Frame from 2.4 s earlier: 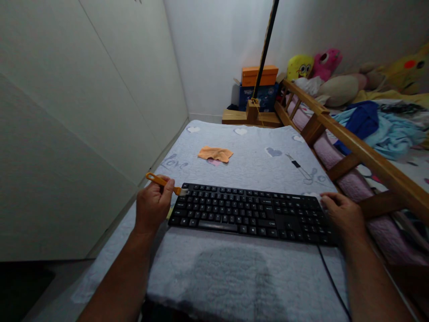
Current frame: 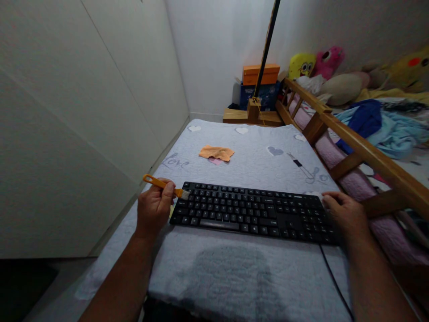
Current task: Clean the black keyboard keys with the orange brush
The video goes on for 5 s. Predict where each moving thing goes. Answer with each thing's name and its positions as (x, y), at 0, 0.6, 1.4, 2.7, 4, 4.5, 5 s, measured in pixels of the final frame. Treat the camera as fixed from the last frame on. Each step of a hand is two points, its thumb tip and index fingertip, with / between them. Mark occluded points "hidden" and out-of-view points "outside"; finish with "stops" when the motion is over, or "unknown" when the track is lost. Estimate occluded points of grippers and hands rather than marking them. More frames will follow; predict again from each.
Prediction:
small orange brush: (166, 187) (169, 188) (174, 186) (178, 189) (176, 191) (181, 187) (181, 189)
left hand: (171, 185)/(174, 189) (173, 186)/(176, 191) (180, 184)/(183, 187) (182, 186)/(184, 191) (179, 187)/(183, 197) (187, 185)/(189, 188) (187, 186)/(189, 191)

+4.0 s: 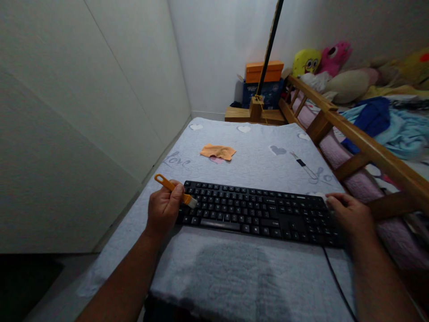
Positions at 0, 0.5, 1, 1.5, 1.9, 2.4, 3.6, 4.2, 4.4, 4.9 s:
small orange brush: (176, 191) (181, 187) (182, 188) (182, 188) (183, 187) (186, 190) (182, 189) (181, 186) (189, 179) (195, 180)
left hand: (179, 186)/(183, 196) (187, 185)/(190, 187) (187, 186)/(190, 190) (187, 185)/(190, 190) (188, 185)/(191, 192) (190, 187)/(192, 194) (188, 187)/(190, 193) (186, 182)/(189, 190) (194, 177)/(197, 183) (200, 178)/(201, 183)

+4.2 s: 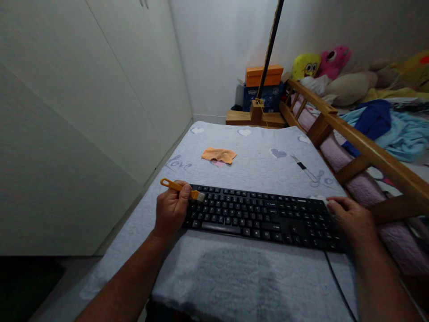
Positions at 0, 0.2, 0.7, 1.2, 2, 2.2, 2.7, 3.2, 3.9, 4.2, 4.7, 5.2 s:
small orange brush: (182, 190) (191, 183) (196, 184) (192, 187) (189, 189) (187, 186) (191, 190) (193, 187) (196, 193) (197, 195) (194, 195) (193, 195)
left hand: (187, 185)/(190, 193) (196, 181)/(198, 186) (201, 182)/(202, 187) (197, 184)/(199, 192) (193, 185)/(196, 195) (192, 183)/(195, 189) (196, 185)/(198, 195) (199, 184)/(200, 193) (201, 190)/(203, 195) (203, 194)/(204, 204) (200, 191)/(202, 198) (197, 191)/(199, 201)

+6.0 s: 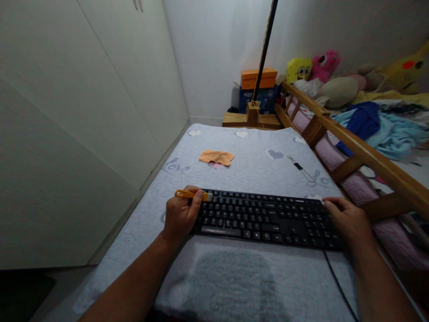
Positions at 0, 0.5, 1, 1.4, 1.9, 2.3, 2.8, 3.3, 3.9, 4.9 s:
small orange brush: (194, 195) (199, 197) (198, 197) (196, 198) (202, 202) (199, 204) (196, 205) (202, 209) (218, 233) (237, 204)
left hand: (199, 192)/(202, 197) (206, 194)/(206, 201) (204, 193)/(205, 199) (202, 194)/(204, 202) (209, 198)/(209, 205) (205, 199)/(207, 207) (202, 200)/(205, 209) (210, 205)/(215, 201) (222, 229)/(226, 233) (187, 180)/(189, 179)
right hand: (324, 202)/(323, 203) (324, 202)/(322, 203) (324, 201)/(322, 204) (324, 202)/(322, 203) (324, 202)/(322, 203) (324, 202)/(322, 203) (326, 201)/(324, 201) (292, 199)/(287, 200) (223, 226)/(212, 227) (235, 205)/(229, 204)

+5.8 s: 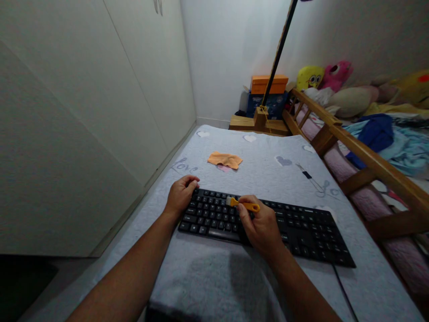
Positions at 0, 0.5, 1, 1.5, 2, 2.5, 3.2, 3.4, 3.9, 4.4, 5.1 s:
small orange brush: (243, 205) (243, 205) (243, 205) (243, 208) (242, 208) (242, 205) (246, 203) (254, 207) stops
right hand: (241, 204)/(236, 206) (242, 205)/(237, 207) (241, 205)/(237, 208) (241, 206)/(237, 210) (241, 206)/(236, 210) (241, 206)/(236, 209) (245, 203)/(240, 204) (252, 204)/(247, 209) stops

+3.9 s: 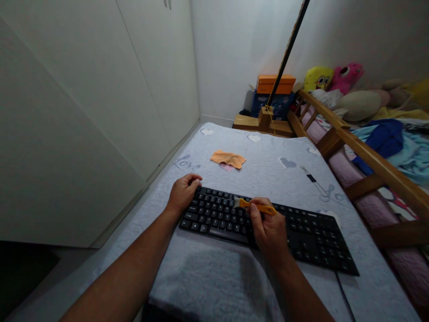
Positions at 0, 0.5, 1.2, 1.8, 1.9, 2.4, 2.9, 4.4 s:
small orange brush: (255, 207) (255, 208) (256, 209) (261, 211) (262, 211) (262, 209) (262, 210) (268, 210)
right hand: (254, 204)/(248, 208) (252, 206)/(247, 210) (254, 207)/(249, 210) (261, 206)/(255, 212) (262, 206)/(256, 213) (261, 205)/(256, 212) (261, 206)/(255, 213) (267, 206)/(261, 211)

